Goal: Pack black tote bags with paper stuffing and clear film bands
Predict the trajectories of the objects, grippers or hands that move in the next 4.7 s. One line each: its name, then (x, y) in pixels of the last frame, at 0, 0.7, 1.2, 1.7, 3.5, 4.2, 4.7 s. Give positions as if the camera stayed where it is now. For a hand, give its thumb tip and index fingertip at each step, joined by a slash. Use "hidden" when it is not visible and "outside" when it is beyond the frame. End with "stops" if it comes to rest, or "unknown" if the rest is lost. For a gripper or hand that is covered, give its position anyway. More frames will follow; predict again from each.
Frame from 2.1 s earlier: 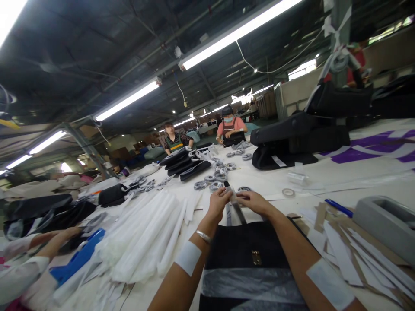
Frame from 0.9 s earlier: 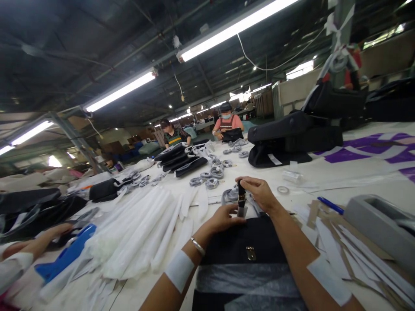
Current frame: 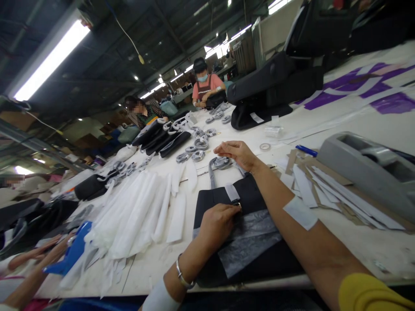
black tote bag: (243, 229) (245, 229) (252, 223) (252, 222) (245, 212) (245, 229) (252, 223)
clear film band: (246, 229) (246, 229) (246, 229) (235, 237) (235, 239) (236, 227) (244, 223)
left hand: (231, 217)/(242, 210) (238, 227)/(242, 208) (237, 224)/(241, 209) (234, 214)/(239, 213) (230, 236)/(237, 226) (232, 231)/(238, 213) (239, 240)/(236, 216)
right hand: (222, 144)/(217, 150) (218, 146)/(214, 152) (200, 155)/(202, 158) (270, 238)/(245, 224) (263, 238)/(242, 234) (252, 227)/(242, 225) (261, 221)/(242, 216)

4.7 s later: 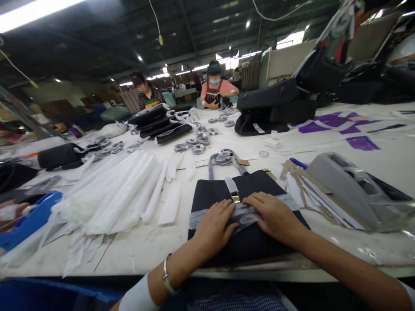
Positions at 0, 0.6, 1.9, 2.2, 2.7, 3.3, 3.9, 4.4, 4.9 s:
small hang tag: hidden hidden hidden hidden hidden hidden (191, 191) (205, 178) (208, 180)
left hand: (237, 226)/(238, 205) (238, 227)/(234, 207) (217, 228)/(229, 219) (220, 235)/(228, 218) (166, 200)/(172, 193) (157, 191)/(156, 193) (187, 153)/(185, 157) (204, 150)/(201, 150) (208, 165)/(200, 155)
right hand: (259, 212)/(243, 205) (256, 215)/(232, 201) (227, 207)/(214, 201) (200, 165)/(196, 163) (202, 174)/(197, 171) (203, 176)/(198, 173) (201, 174)/(196, 166) (204, 169)/(201, 169) (207, 165)/(203, 168)

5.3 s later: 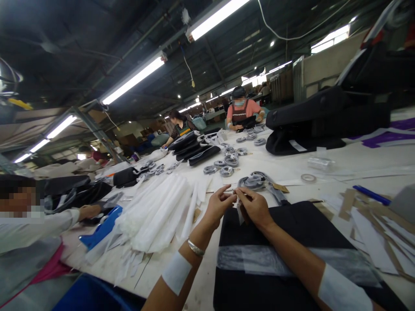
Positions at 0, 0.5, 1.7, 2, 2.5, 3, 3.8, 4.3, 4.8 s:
small hang tag: (241, 213) (242, 199) (248, 201) (246, 203) (237, 196) (239, 199) hidden hidden hidden
white foam strip: (216, 190) (216, 190) (216, 190) (216, 190) (216, 190) (216, 190) (216, 190) (215, 182) (240, 178)
left hand: (239, 196)/(232, 186) (225, 179)/(224, 174) (238, 199)/(237, 196) (222, 193)/(224, 189) (231, 194)/(228, 185) (234, 193)/(233, 184) (216, 204)/(216, 201) (222, 191)/(219, 189) (236, 193)/(239, 192)
right hand: (236, 191)/(235, 190) (241, 185)/(237, 189) (244, 190)/(243, 198) (239, 190)/(237, 192) (238, 193)/(237, 191) (238, 195)/(235, 194) (244, 188)/(242, 187) (243, 189)/(241, 188) (242, 184)/(236, 184)

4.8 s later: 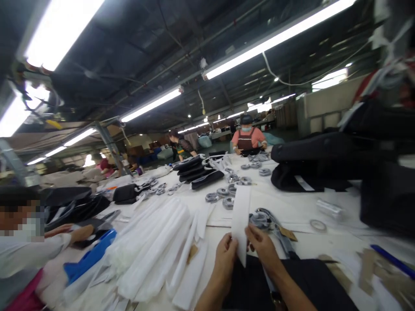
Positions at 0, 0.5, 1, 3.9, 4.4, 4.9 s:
black tote bag: (285, 289) (285, 289) (287, 309) hidden hidden (295, 308)
white foam strip: (241, 220) (253, 218) (316, 201) hidden hidden hidden
left hand: (236, 239)/(239, 236) (271, 227)/(260, 209) (283, 306)/(291, 294) unknown
right hand: (243, 228)/(237, 225) (252, 222)/(250, 225) (306, 223)/(302, 220) unknown

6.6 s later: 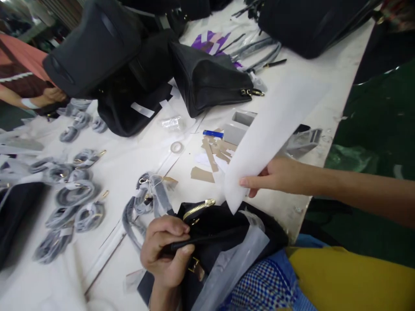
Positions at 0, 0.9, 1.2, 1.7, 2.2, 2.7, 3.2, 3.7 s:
black tote bag: (217, 255) (213, 244) (210, 245) (205, 261) (206, 283) (206, 294) (220, 285) (236, 269)
white foam strip: (272, 130) (262, 126) (256, 133) (269, 124) (197, 191) (191, 182) (196, 180) (212, 176)
left hand: (188, 240)/(183, 238) (217, 269)/(209, 270) (211, 247)/(202, 242) (207, 245)/(213, 243) (210, 228)/(209, 221) (207, 224)/(208, 218) (231, 235)/(226, 217) (253, 238)/(245, 233)
right hand: (239, 183)/(237, 185) (236, 173)/(240, 180) (238, 185)/(234, 180) (223, 216)/(224, 210) (229, 215)/(231, 212) (224, 218)/(231, 211) (264, 215)/(258, 216) (280, 263)/(260, 248)

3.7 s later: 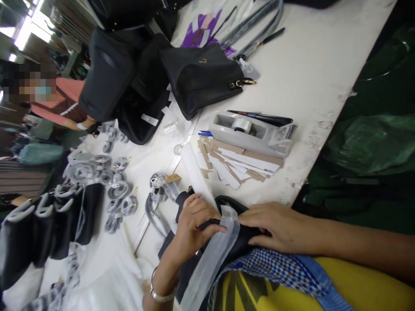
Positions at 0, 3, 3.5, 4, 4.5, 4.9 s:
black tote bag: (211, 246) (186, 243) (198, 261) (195, 257) (195, 255) (191, 255)
clear film band: (211, 259) hidden (198, 270) (197, 269) (198, 267) (194, 265)
white foam strip: (196, 177) (189, 206) (192, 201) (192, 198) (198, 197) (193, 197)
left hand: (226, 226)/(222, 221) (179, 211)/(180, 205) (186, 210)/(188, 204) (186, 206)/(185, 204) (187, 202)/(188, 197) (201, 212)/(201, 208)

